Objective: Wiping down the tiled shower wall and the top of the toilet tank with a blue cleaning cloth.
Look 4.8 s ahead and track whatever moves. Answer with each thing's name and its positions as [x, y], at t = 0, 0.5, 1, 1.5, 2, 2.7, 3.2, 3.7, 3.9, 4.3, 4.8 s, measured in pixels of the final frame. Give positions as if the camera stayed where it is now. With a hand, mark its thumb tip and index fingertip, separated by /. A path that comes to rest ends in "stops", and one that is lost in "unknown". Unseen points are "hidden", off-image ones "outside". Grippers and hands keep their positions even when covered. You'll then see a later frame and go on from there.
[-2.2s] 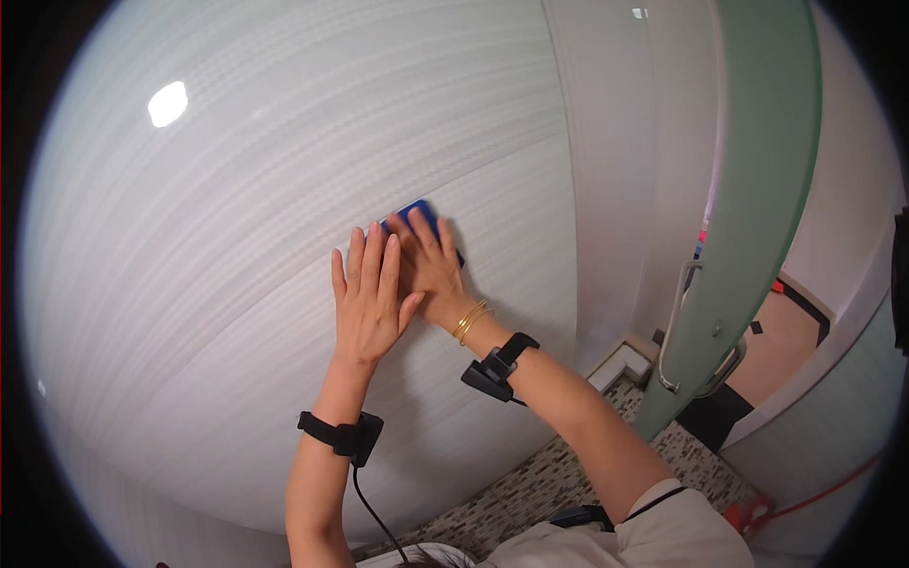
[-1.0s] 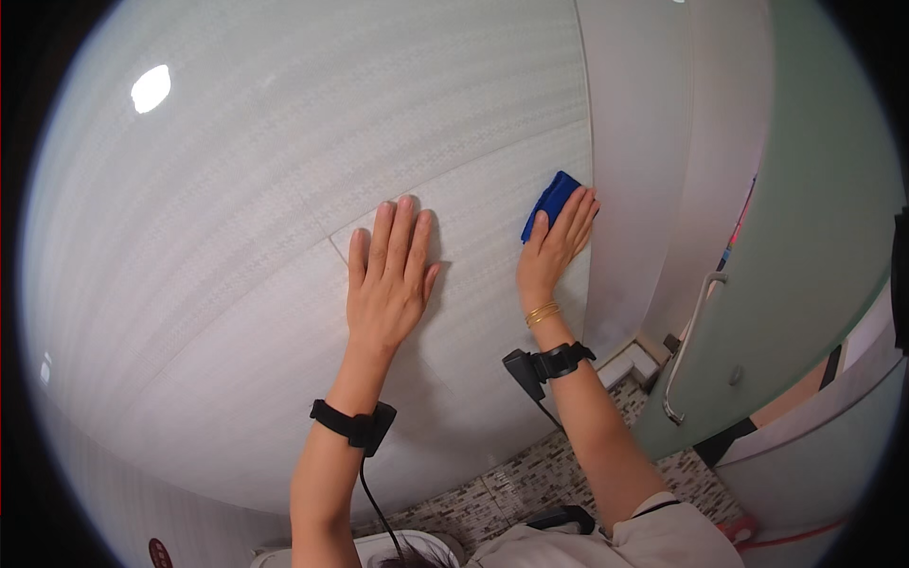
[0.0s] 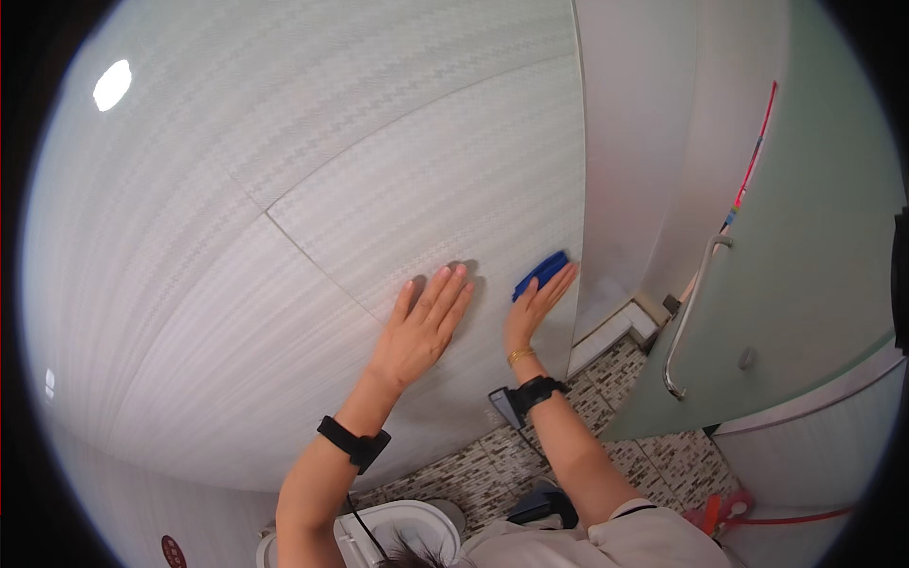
blue cleaning cloth: [541, 275] [553, 232] [502, 308] [405, 323] [413, 361] [406, 394] [274, 368] [322, 426] [232, 393] [301, 437] [241, 431]
left hand: [442, 315]/[465, 284] [479, 300]/[504, 268] [424, 356]/[435, 321] [400, 382]/[380, 348] [431, 422]/[418, 398] [417, 412]/[407, 412] [296, 388]/[262, 408] [319, 419]/[321, 433] [247, 388]/[228, 414] [310, 422]/[299, 440] [246, 417]/[232, 430]
right hand: [534, 276]/[571, 262] [534, 239]/[573, 208] [476, 318]/[519, 306] [394, 358]/[379, 338] [428, 373]/[397, 379] [425, 405]/[399, 409] [328, 386]/[295, 371] [349, 424]/[330, 426] [285, 413]/[262, 407] [318, 438]/[297, 431] [268, 426]/[245, 421]

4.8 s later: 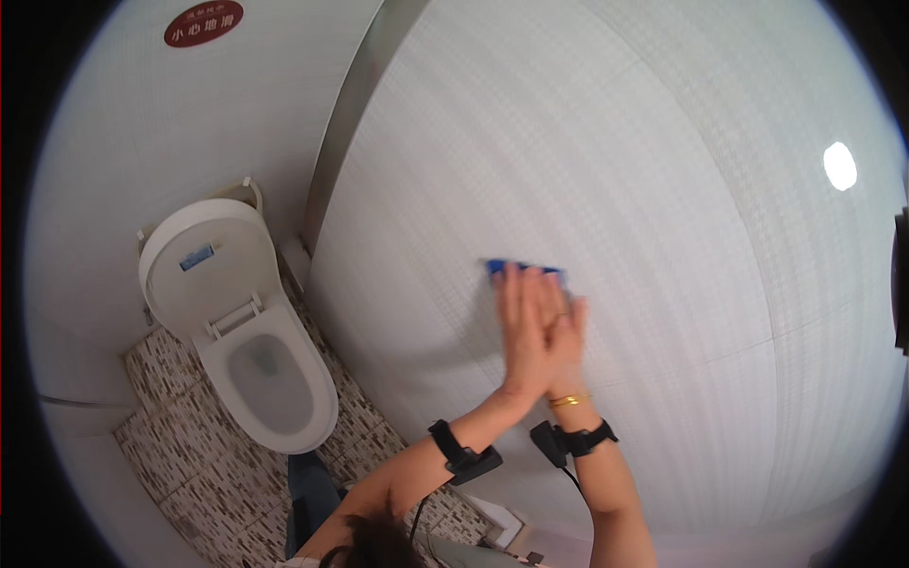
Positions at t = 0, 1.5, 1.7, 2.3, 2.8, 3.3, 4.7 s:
blue cleaning cloth: [525, 274] [397, 223] [426, 120] [368, 249] [448, 237] [435, 357] [520, 423]
left hand: [574, 317]/[541, 273] [419, 235]/[390, 216] [449, 153]/[417, 115] [379, 259]/[362, 251] [474, 270]/[434, 234] [457, 371]/[425, 351] [496, 409]/[495, 408]
right hand: [538, 325]/[541, 285] [412, 246]/[394, 218] [411, 166]/[412, 123] [367, 271]/[361, 244] [445, 280]/[440, 239] [434, 381]/[430, 356] [499, 439]/[515, 420]

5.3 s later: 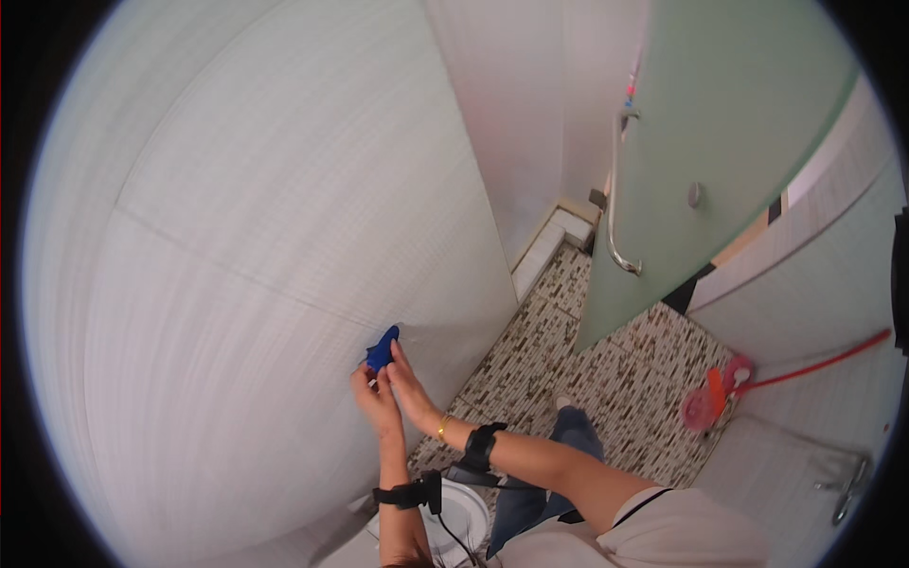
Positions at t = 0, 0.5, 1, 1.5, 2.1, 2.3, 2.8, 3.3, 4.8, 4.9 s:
blue cleaning cloth: [382, 351] [394, 330] [484, 234] [440, 318] [656, 240] [684, 245] [750, 229] [824, 189] [855, 166] [862, 152]
frosted green glass door: [717, 135] [717, 135] [717, 135] [717, 135] [717, 135] [705, 28] [742, 45] [799, 78] [810, 93] [810, 93]
left hand: [381, 371]/[372, 365] [370, 362]/[370, 352] [429, 320]/[428, 314] [421, 327]/[411, 311] [657, 247]/[640, 218] [697, 259]/[675, 210] [763, 257]/[742, 190] [835, 219]/[829, 156] [857, 196]/[874, 172] unknown
right hand: [391, 363]/[393, 343] [372, 341]/[404, 314] [476, 235]/[497, 225] [457, 312]/[446, 304] [729, 254]/[773, 216] [721, 201]/[757, 160] [766, 229]/[773, 187] [850, 241]/[835, 222] [864, 240]/[847, 227] [864, 241]/[846, 228]

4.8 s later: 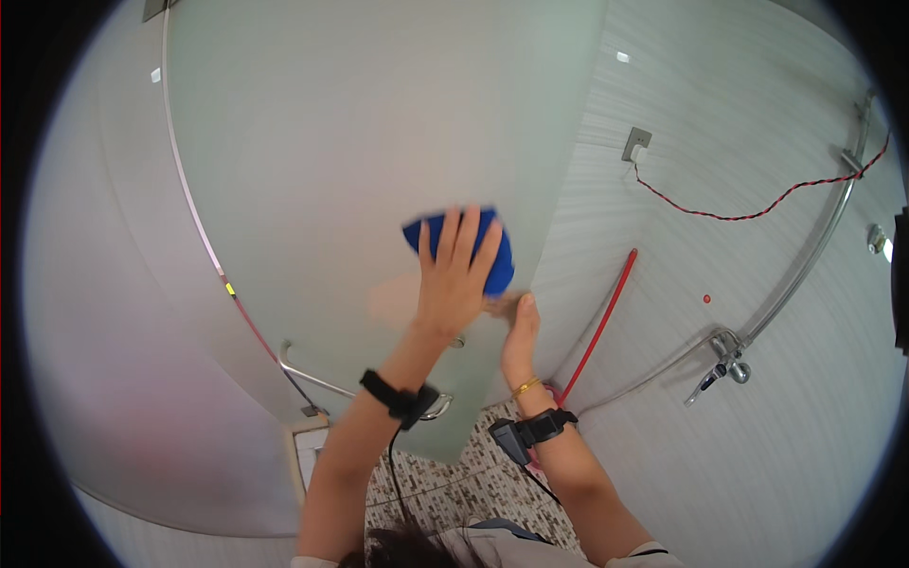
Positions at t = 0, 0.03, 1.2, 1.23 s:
blue cleaning cloth: [460, 247] [460, 222] [423, 302] [419, 293]
left hand: [486, 269]/[490, 228] [491, 244]/[492, 193] [443, 314]/[429, 276] [441, 306]/[428, 266]
right hand: [527, 296]/[499, 298] [528, 296]/[499, 299] [470, 246]/[570, 227] [470, 246]/[570, 227]

